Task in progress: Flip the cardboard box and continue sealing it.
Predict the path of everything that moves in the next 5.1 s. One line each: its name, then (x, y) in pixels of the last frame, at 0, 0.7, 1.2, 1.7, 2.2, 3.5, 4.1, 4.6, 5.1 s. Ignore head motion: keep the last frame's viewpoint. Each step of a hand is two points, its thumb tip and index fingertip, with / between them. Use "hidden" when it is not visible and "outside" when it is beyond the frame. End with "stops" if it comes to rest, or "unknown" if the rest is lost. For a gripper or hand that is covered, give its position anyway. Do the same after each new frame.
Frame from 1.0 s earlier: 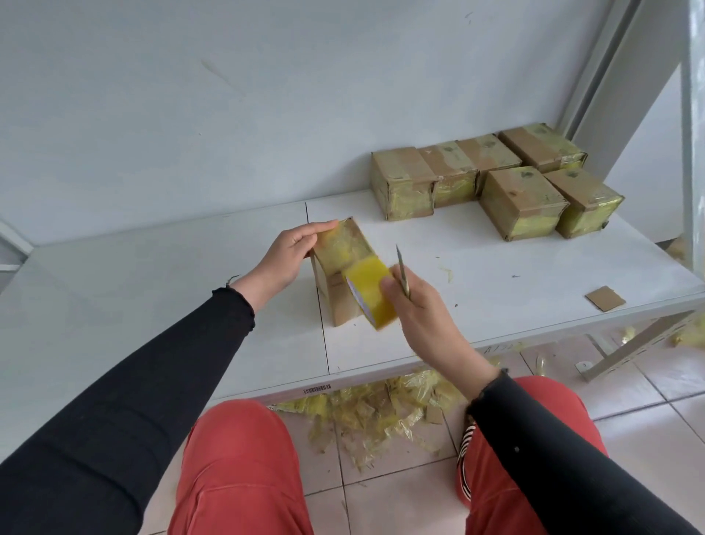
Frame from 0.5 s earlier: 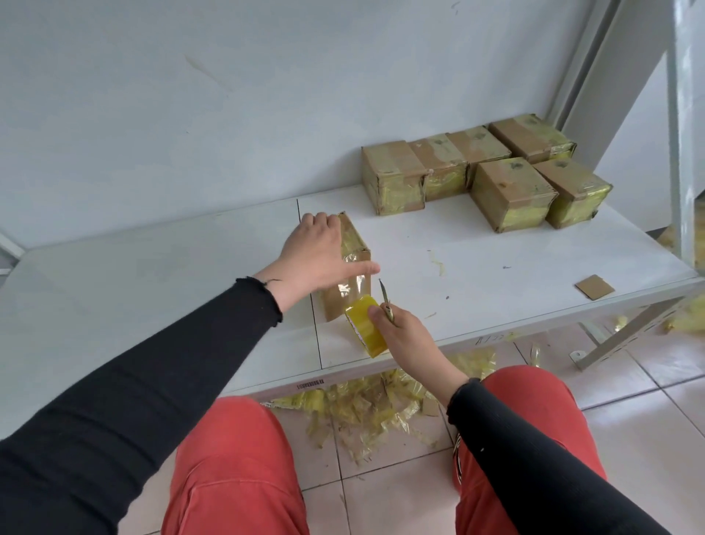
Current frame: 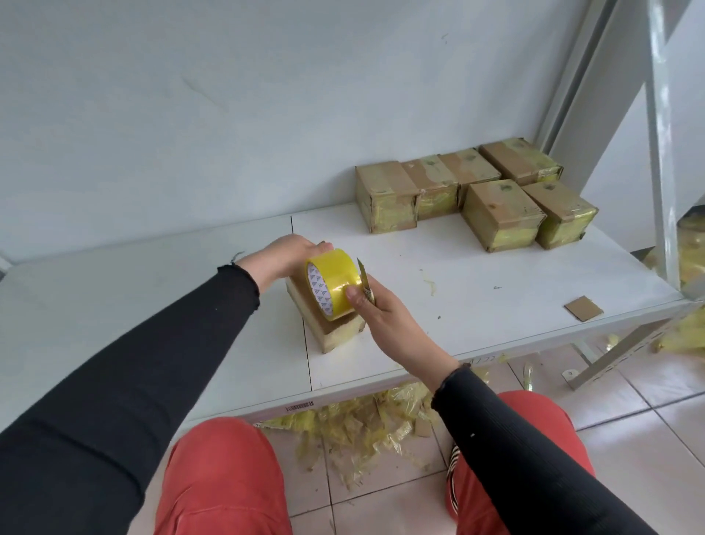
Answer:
small taped cardboard box: (325, 309) (330, 304) (333, 296) (329, 271) (324, 279) stops
yellow tape roll: (334, 283) (365, 357) (354, 349) (333, 331) (334, 356) (329, 356) (331, 364) (364, 363) (425, 320)
metal cutter blade: (366, 282) (381, 334) (377, 329) (353, 328) (357, 336) hidden (357, 268) (361, 307) (441, 286)
left hand: (333, 245)/(321, 271) (326, 249)/(312, 246) (370, 271)/(333, 242) (362, 255)/(346, 229) (360, 243)/(348, 225) (330, 321)/(328, 324) (335, 328)/(338, 332) (373, 326)/(374, 327) (426, 361)/(421, 329)
right hand: (351, 285)/(344, 293) (368, 332)/(381, 355) (359, 329)/(361, 352) (338, 327)/(339, 345) (343, 332)/(344, 358) (366, 296)/(382, 300) (375, 275)/(351, 263) (372, 308)/(378, 317) (452, 290)/(440, 292)

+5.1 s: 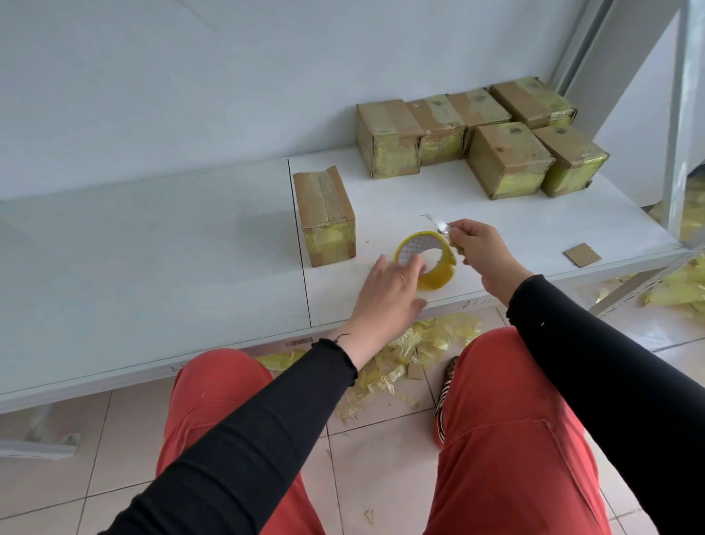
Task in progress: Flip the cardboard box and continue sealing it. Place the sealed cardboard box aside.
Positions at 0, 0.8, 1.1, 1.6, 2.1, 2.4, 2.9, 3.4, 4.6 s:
small taped cardboard box: (325, 216) (322, 214) (322, 214) (324, 214) (322, 231) (325, 261) (322, 256) (326, 259) (421, 148)
yellow tape roll: (425, 260) (447, 262) stops
metal cutter blade: (443, 228) (463, 243) stops
left hand: (424, 300)/(420, 269) (317, 228)/(319, 196) (324, 255)/(318, 203) (325, 236)/(324, 207) (335, 250)/(328, 223) (312, 234)/(320, 215) (298, 240)/(281, 243) (299, 248)/(295, 219) (400, 177)/(386, 163)
right hand: (453, 233)/(441, 234) (335, 221)/(334, 199) (337, 235)/(333, 207) (334, 232)/(337, 211) (364, 219)/(341, 212) (339, 227)/(326, 213) (346, 231)/(337, 228) (337, 274)/(357, 235) (446, 168)/(454, 157)

